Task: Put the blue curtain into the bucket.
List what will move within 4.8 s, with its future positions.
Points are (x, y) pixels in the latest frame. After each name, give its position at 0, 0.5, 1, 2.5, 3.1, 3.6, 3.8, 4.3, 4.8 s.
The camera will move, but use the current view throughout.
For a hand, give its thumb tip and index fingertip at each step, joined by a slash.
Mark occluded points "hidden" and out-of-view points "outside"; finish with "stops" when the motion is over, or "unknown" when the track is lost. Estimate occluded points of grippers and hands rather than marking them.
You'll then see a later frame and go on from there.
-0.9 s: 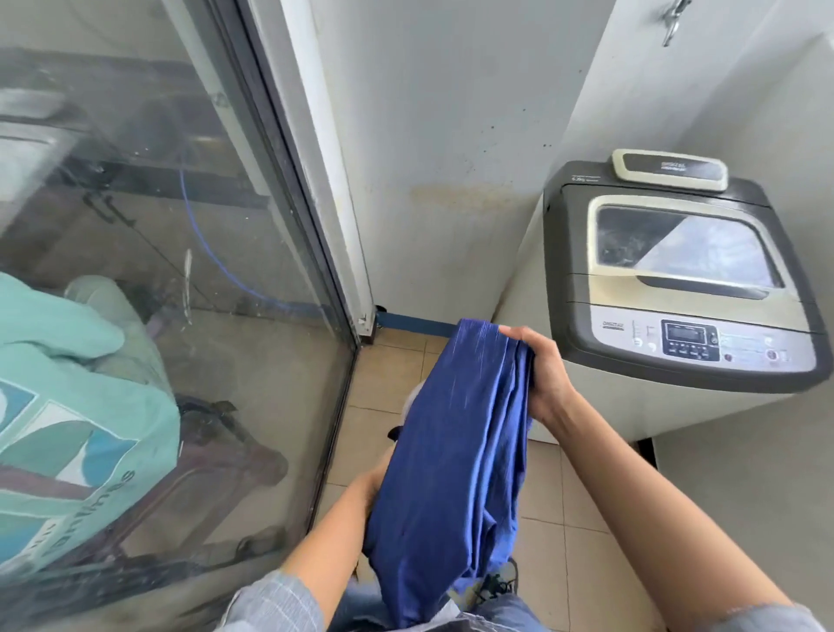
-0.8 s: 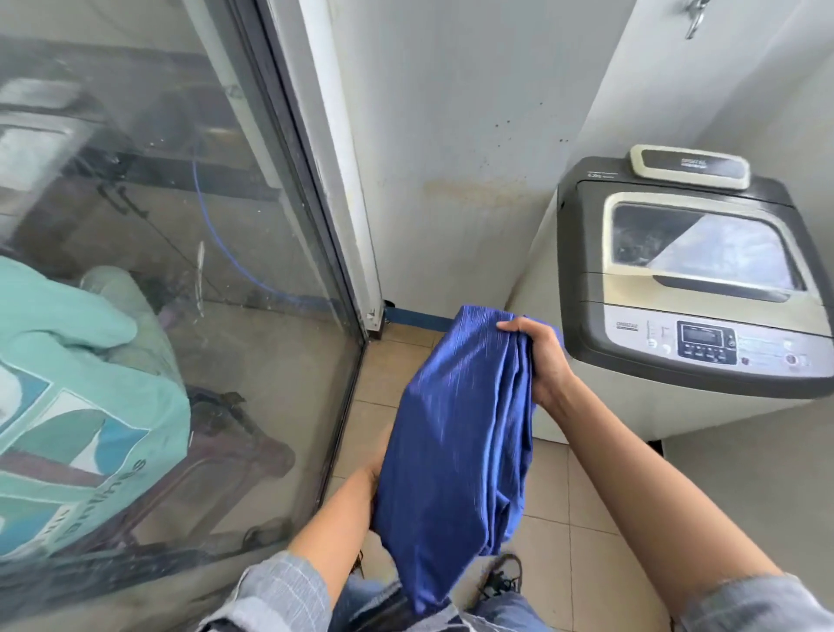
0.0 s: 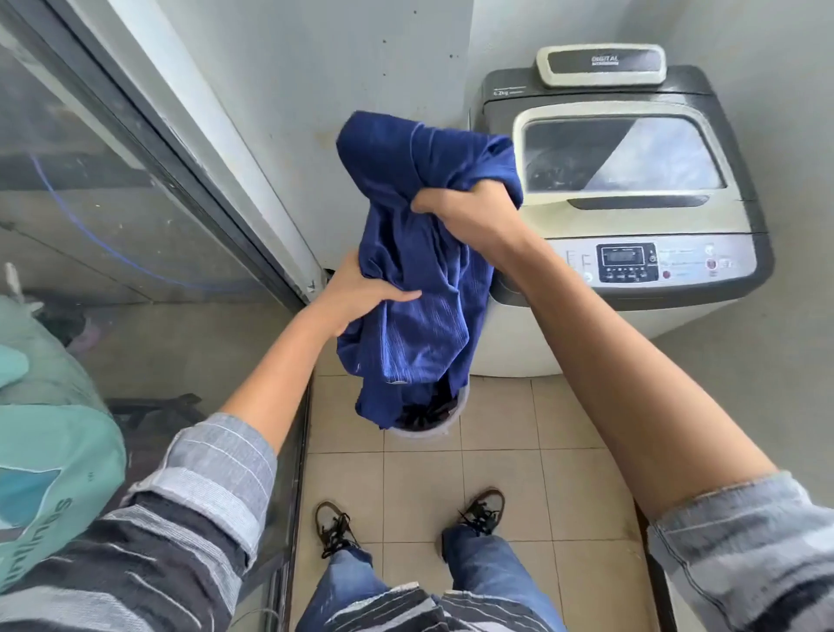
blue satin curtain: (420, 261) (368, 332) (389, 343) (417, 380) (415, 377) (415, 380) (413, 374) (416, 386) (409, 371)
left hand: (422, 295)/(405, 255) (374, 361)/(370, 331) (370, 362)/(372, 355) (414, 409)/(403, 404) (406, 418)/(400, 402) (406, 416)/(399, 399) (399, 402)/(404, 355) (399, 419)/(398, 370) (403, 417)/(388, 384)
right hand: (419, 206)/(436, 214) (379, 292)/(382, 297) (397, 369)/(401, 351) (410, 405)/(426, 378) (407, 403)/(408, 358) (409, 398)/(410, 363) (406, 406)/(417, 363) (426, 418)/(418, 365) (430, 407)/(435, 352)

